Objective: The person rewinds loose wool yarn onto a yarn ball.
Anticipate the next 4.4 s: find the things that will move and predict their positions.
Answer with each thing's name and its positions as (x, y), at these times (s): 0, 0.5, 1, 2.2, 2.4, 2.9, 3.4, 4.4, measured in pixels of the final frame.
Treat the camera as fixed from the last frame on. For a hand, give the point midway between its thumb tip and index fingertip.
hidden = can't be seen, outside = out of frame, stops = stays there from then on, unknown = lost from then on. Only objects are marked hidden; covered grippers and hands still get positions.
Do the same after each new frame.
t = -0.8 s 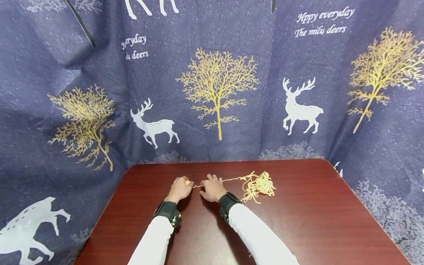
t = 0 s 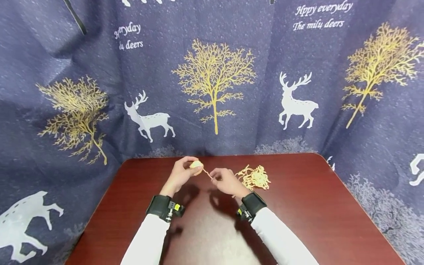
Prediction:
small yellow yarn ball: (197, 166) (210, 163) (210, 158) (217, 164) (213, 156) (208, 157) (217, 171) (213, 151)
left hand: (199, 165) (210, 160) (208, 157) (215, 164) (210, 156) (207, 157) (218, 172) (212, 151)
right hand: (209, 179) (215, 169) (219, 172) (219, 160) (217, 163) (218, 167) (223, 156) (218, 163)

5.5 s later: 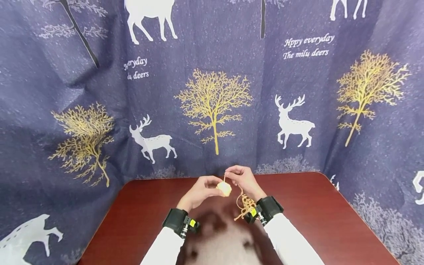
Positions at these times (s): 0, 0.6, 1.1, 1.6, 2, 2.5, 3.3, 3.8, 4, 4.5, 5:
small yellow yarn ball: (224, 189) (213, 172) (214, 185) (223, 193) (219, 180) (212, 170) (217, 193) (225, 197) (224, 189) (214, 170) (211, 177)
tangle of loose yellow yarn: (250, 205) (250, 205) (247, 210) (246, 206) (245, 208) (247, 209) (245, 208) (243, 207) (242, 208) (242, 211) (242, 211)
left hand: (223, 189) (212, 173) (215, 185) (222, 194) (216, 181) (209, 171) (219, 194) (225, 198) (223, 190) (212, 171) (211, 179)
right hand: (224, 174) (219, 186) (220, 182) (222, 178) (222, 181) (221, 187) (223, 181) (225, 176) (224, 180) (222, 188) (222, 189)

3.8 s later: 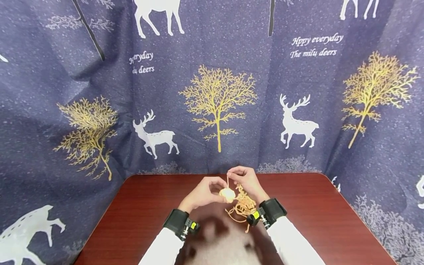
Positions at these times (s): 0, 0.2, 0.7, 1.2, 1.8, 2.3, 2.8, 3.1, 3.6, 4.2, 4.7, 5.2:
small yellow yarn ball: (227, 195) (226, 187) (217, 167) (214, 174) (226, 194) (221, 173) (211, 169) (212, 174) (221, 192) (224, 181) (215, 165) (217, 173)
left hand: (227, 196) (225, 188) (215, 169) (213, 176) (226, 195) (218, 175) (210, 170) (212, 175) (220, 193) (220, 183) (211, 167) (216, 174)
right hand: (227, 174) (226, 178) (224, 186) (224, 187) (227, 177) (226, 181) (223, 189) (224, 189) (227, 180) (229, 179) (226, 189) (225, 188)

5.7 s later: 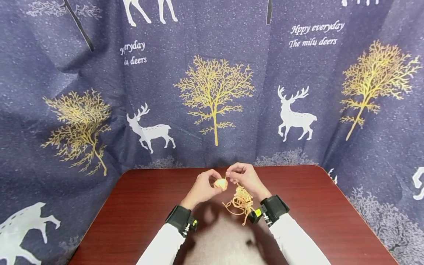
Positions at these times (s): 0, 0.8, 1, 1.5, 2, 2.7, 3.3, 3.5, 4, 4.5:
small yellow yarn ball: (221, 184) (217, 167) (215, 163) (215, 178) (225, 192) (216, 166) (217, 186) (221, 194) (225, 182) (214, 165)
left hand: (220, 186) (214, 168) (213, 165) (216, 179) (224, 192) (213, 168) (218, 187) (222, 194) (224, 184) (212, 166)
right hand: (226, 174) (222, 179) (220, 182) (223, 180) (225, 172) (222, 181) (222, 180) (224, 175) (225, 176) (221, 182)

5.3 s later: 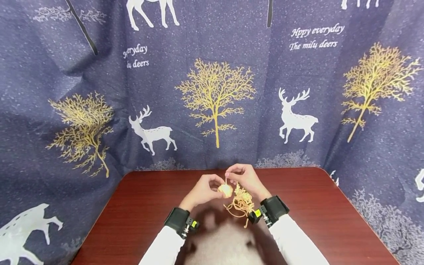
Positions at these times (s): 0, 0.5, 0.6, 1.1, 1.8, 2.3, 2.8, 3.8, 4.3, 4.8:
small yellow yarn ball: (225, 191) (222, 177) (220, 173) (214, 172) (226, 195) (218, 173) (213, 169) (214, 172) (214, 173) (221, 187)
left hand: (224, 191) (220, 178) (217, 174) (213, 173) (225, 195) (216, 175) (212, 168) (211, 171) (213, 173) (221, 187)
right hand: (225, 175) (224, 180) (223, 181) (222, 186) (226, 175) (222, 181) (220, 186) (221, 184) (220, 186) (224, 174)

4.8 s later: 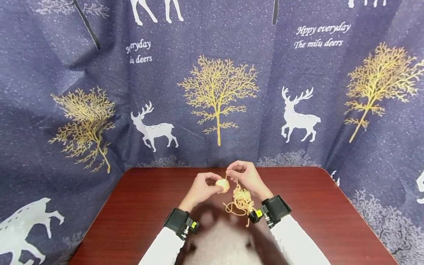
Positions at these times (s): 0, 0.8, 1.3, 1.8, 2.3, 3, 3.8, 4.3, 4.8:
small yellow yarn ball: (223, 185) (218, 167) (219, 174) (227, 191) (221, 173) (221, 174) (225, 182) (219, 169) (222, 183)
left hand: (222, 185) (215, 166) (220, 174) (226, 190) (218, 174) (220, 174) (223, 181) (216, 168) (222, 183)
right hand: (226, 173) (224, 179) (224, 181) (226, 174) (225, 180) (224, 181) (227, 174) (224, 182) (225, 182)

